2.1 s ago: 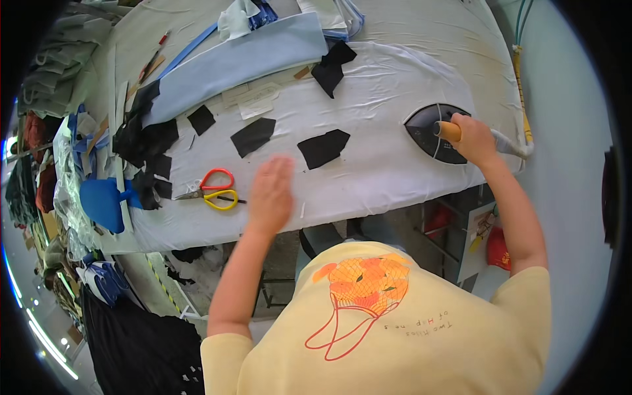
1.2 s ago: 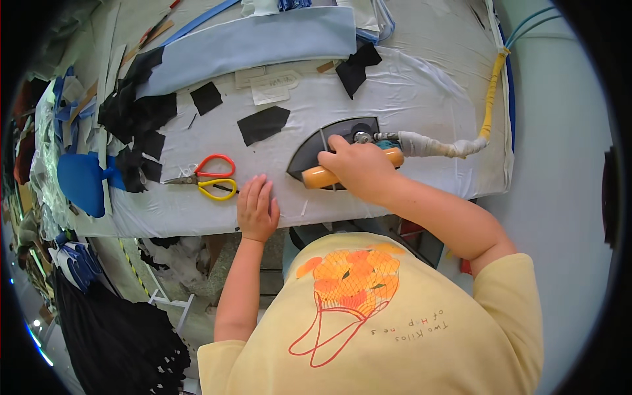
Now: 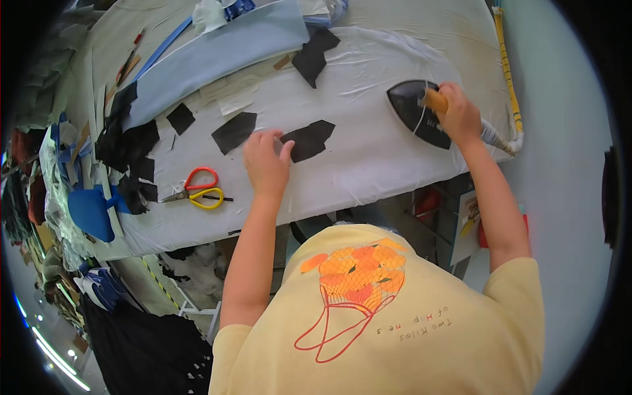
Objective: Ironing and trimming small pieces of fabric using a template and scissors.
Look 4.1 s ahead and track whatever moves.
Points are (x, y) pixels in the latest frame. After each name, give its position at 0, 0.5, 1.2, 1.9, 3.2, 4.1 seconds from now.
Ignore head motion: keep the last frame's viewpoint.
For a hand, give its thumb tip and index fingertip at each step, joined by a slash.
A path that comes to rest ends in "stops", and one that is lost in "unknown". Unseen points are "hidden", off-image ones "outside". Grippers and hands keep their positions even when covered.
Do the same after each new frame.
black pointed fabric piece with notch: (307, 141) (321, 156) (348, 163) (310, 142) stops
left hand: (284, 142)/(277, 133) (338, 186)/(339, 185) (306, 179)/(306, 157) (298, 153)/(287, 145) (268, 151)/(266, 137) (214, 94)/(201, 99)
right hand: (439, 103)/(440, 90) (348, 161)/(337, 146) (367, 157)/(357, 155) (321, 140)/(340, 138) (332, 199)/(321, 186) (518, 331)/outside

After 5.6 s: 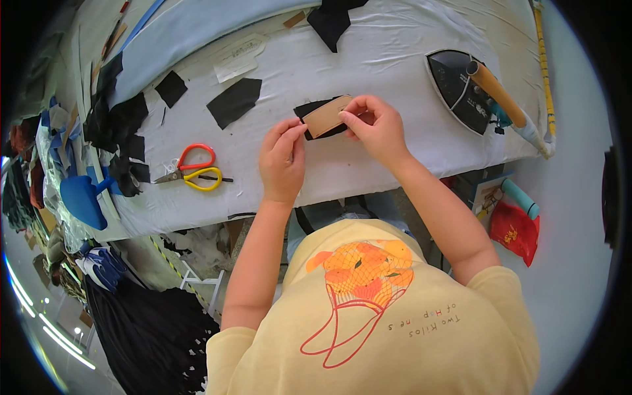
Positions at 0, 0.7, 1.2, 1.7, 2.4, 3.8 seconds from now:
left hand: (302, 135)/(305, 128) (315, 134)/(310, 119) (314, 134)/(317, 125) (321, 154)/(320, 129) (311, 133)/(308, 118) (319, 138)/(323, 125)
right hand: (342, 116)/(346, 111) (356, 107)/(360, 105) (353, 116)/(350, 103) (353, 114)/(352, 101) (351, 112)/(353, 102) (365, 127)/(348, 110)

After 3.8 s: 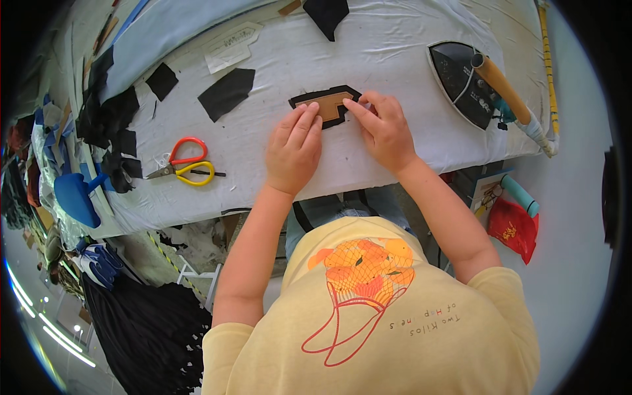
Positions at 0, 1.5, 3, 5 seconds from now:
scissors with red and yellow handles: (183, 165) (191, 163) (391, 156) (381, 151)
left hand: (316, 130)/(320, 117) (351, 130)/(340, 104) (339, 122)/(340, 117) unknown
right hand: (364, 119)/(347, 101) (224, 156)/(214, 148) (381, 160)/(397, 180) (371, 151)/(391, 175)

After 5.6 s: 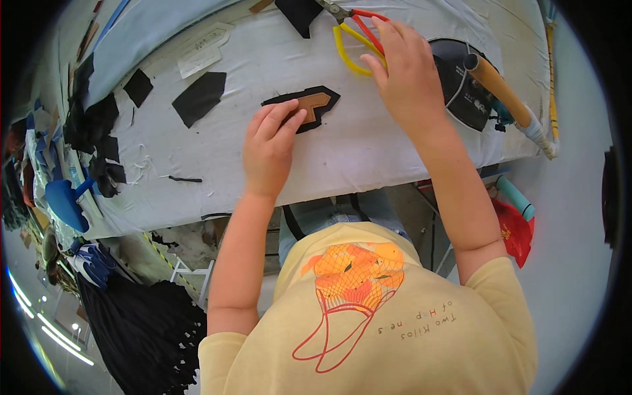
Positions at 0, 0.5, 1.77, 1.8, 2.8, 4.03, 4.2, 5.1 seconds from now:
steam iron with wooden handle: (462, 84) (462, 84) (379, 140) (369, 146) (348, 135) (459, 94) (459, 94) (425, 105)
black pointed fabric piece with notch: (306, 107) (302, 107) (304, 104) (305, 104) (286, 108) (313, 107) (308, 114) (310, 108)
left hand: (288, 125)/(297, 109) (301, 137)/(297, 121) (284, 127)/(305, 115) (284, 126)/(304, 114) (234, 126)/(250, 109) (294, 113)/(297, 99) (293, 116)/(297, 99) (291, 126)/(302, 101)
right hand: (361, 60)/(368, 42) (316, 131)/(313, 124) (397, 157)/(404, 144) (389, 158)/(395, 147) (370, 145)/(365, 129) (348, 92)/(344, 59) (330, 115)/(310, 89) (420, 113)/(437, 93)

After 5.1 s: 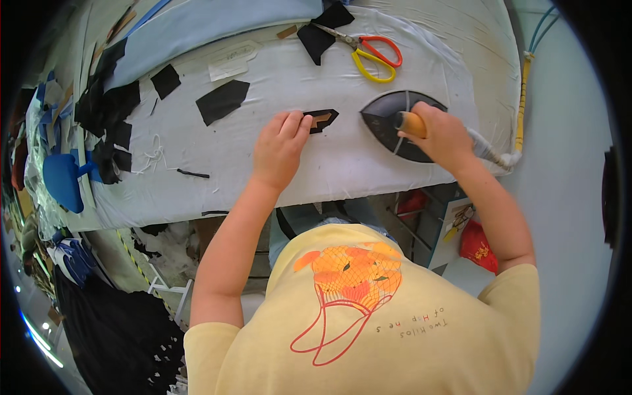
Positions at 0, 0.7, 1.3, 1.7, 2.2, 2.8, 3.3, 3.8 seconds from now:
steam iron with wooden handle: (407, 124) (346, 111) (353, 133) (406, 99) (348, 114) (344, 120) (418, 112) (420, 114)
black pointed fabric piece with notch: (317, 120) (300, 123) (300, 123) (300, 123) (300, 123) (300, 123) (300, 123) (318, 117)
left hand: (296, 137)/(308, 117) (293, 143)/(300, 128) (292, 146)/(298, 132) (291, 147)/(299, 132) (286, 144)/(298, 120) (248, 159)/(255, 146) (304, 137)/(319, 117) (303, 139)/(317, 117)
right hand: (403, 131)/(417, 115) (352, 115)/(345, 103) (371, 133)/(370, 112) (414, 99)/(421, 78) (361, 114)/(351, 100) (355, 133)/(343, 121) (408, 111)/(418, 94) (326, 117)/(332, 114)

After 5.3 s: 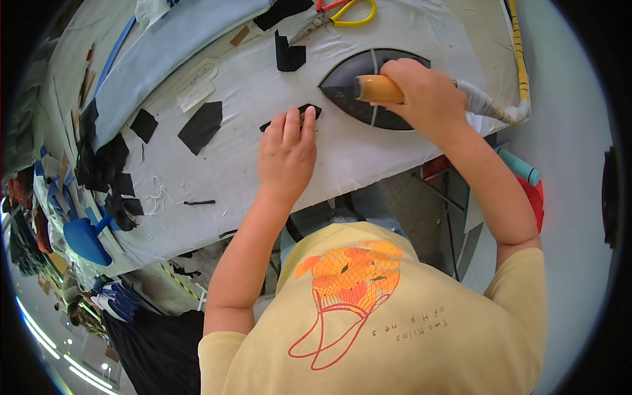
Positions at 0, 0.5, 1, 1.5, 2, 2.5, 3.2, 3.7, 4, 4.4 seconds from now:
steam iron with wooden handle: (377, 89) (339, 99) (399, 94) (416, 82) stops
black pointed fabric piece with notch: (298, 117) (298, 117) (298, 117) (311, 114) (312, 115) (310, 117) (313, 110) (311, 113) (310, 124) (309, 122)
black fabric scrap: (289, 54) (289, 54) (251, 11) (246, 22) stops
left hand: (306, 137)/(311, 110) (281, 128)/(279, 112) (245, 48)/(233, 26) (292, 132)/(310, 107) (292, 134)/(309, 108) (295, 132)/(309, 109) (296, 138)/(311, 113) (294, 140)/(306, 120) (292, 134)/(308, 113) (297, 134)/(313, 101)
right hand: (379, 97)/(389, 78) (344, 104)/(340, 97) (415, 97)/(409, 86) (341, 147)/(332, 124) (342, 128)/(321, 112) (342, 128)/(319, 112) unknown

